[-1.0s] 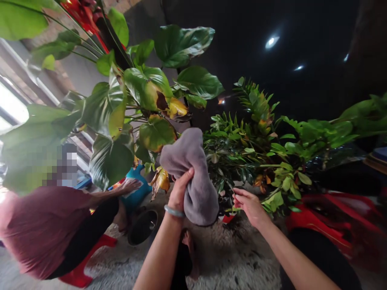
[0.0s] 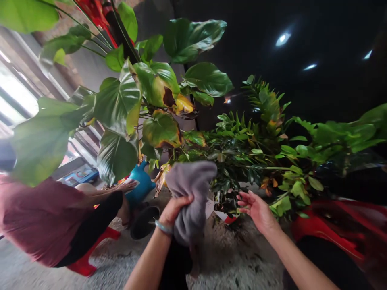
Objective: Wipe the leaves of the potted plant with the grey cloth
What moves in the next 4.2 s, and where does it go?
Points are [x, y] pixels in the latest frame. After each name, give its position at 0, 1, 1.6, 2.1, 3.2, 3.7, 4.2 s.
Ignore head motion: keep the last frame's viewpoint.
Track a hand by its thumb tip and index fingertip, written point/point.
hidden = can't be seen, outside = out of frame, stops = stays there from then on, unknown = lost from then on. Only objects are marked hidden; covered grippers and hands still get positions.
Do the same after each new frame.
grey cloth: [191, 197] [209, 221] [206, 209] [233, 204] [239, 213] [235, 212] [233, 213]
left hand: [194, 197]/[196, 193] [212, 217]/[213, 210] [209, 206]/[211, 202] [241, 205]/[240, 194] [245, 219]/[245, 203] [242, 219]/[243, 203] [241, 219]/[239, 203]
right hand: [245, 191]/[241, 194] [247, 190]/[240, 192] [239, 196]/[244, 196] [243, 200]/[250, 202] unknown

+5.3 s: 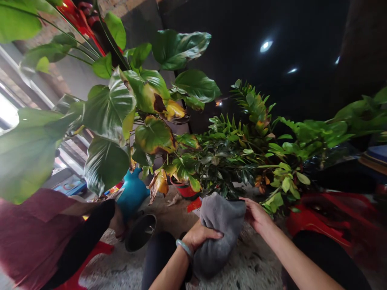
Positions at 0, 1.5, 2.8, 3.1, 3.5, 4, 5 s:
grey cloth: [218, 230] [190, 182] [212, 232] [193, 172] [213, 195] [233, 195] [224, 210]
left hand: [222, 234]/[221, 218] [194, 180]/[192, 178] [216, 222]/[215, 217] [197, 172]/[196, 170] [213, 199]/[215, 190] [239, 196]/[237, 185] [233, 214]/[229, 195]

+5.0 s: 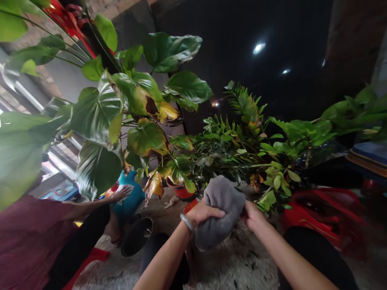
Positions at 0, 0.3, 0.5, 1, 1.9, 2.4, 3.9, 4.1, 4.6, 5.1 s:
grey cloth: [219, 210] [193, 166] [219, 205] [208, 194] [181, 180] [182, 195] [200, 218] [193, 197] [206, 221] [225, 204]
left hand: [227, 213]/[224, 195] [199, 174]/[200, 169] [225, 210]/[219, 191] [214, 196]/[210, 187] [183, 179]/[182, 177] [184, 198]/[184, 194] [203, 210]/[204, 209] [193, 200]/[193, 194] [206, 214]/[208, 207] [231, 202]/[230, 189]
right hand: [232, 199]/[237, 199] [233, 201]/[235, 197] [232, 202]/[235, 201] [230, 202]/[233, 199] [230, 203]/[232, 198] [230, 204]/[232, 199] [230, 200]/[232, 195] [230, 198]/[233, 197] [234, 191]/[232, 197] [244, 190]/[239, 195]

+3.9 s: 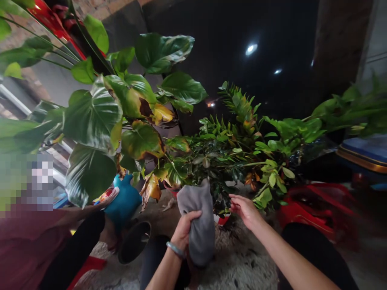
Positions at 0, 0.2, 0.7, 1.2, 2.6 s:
grey cloth: [199, 220] [190, 198] [204, 222] [223, 204] [230, 222]
left hand: [201, 212]/[202, 210] [191, 202]/[191, 195] [205, 216]/[207, 208] [229, 202]/[227, 189] unknown
right hand: [228, 200]/[230, 195] [228, 197]/[231, 197] [232, 191]/[230, 197] [241, 189]/[236, 195] [223, 221]/[228, 218]

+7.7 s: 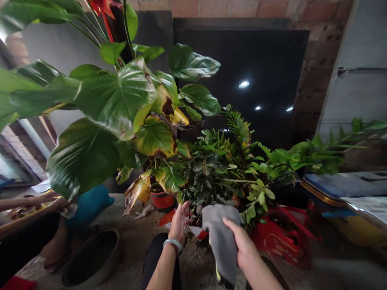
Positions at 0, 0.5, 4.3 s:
grey cloth: [222, 238] [222, 223] [195, 203]
left hand: [180, 202]/[188, 199] [182, 202]/[189, 200] [175, 192]/[184, 190]
right hand: [222, 211]/[221, 217] [221, 202]/[222, 207] [195, 204]/[196, 199]

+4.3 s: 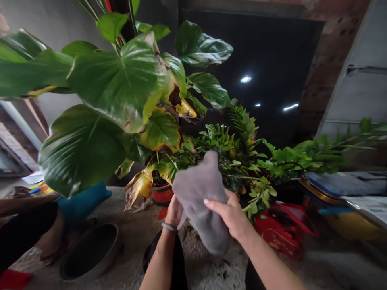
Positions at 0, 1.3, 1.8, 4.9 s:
grey cloth: [203, 200] [235, 191] [230, 191] [200, 181]
left hand: [177, 187]/[186, 185] [183, 191]/[183, 193] [184, 191]/[182, 193] unknown
right hand: [203, 201]/[203, 195] [238, 186]/[241, 188] [232, 187]/[232, 188] [201, 193]/[200, 187]

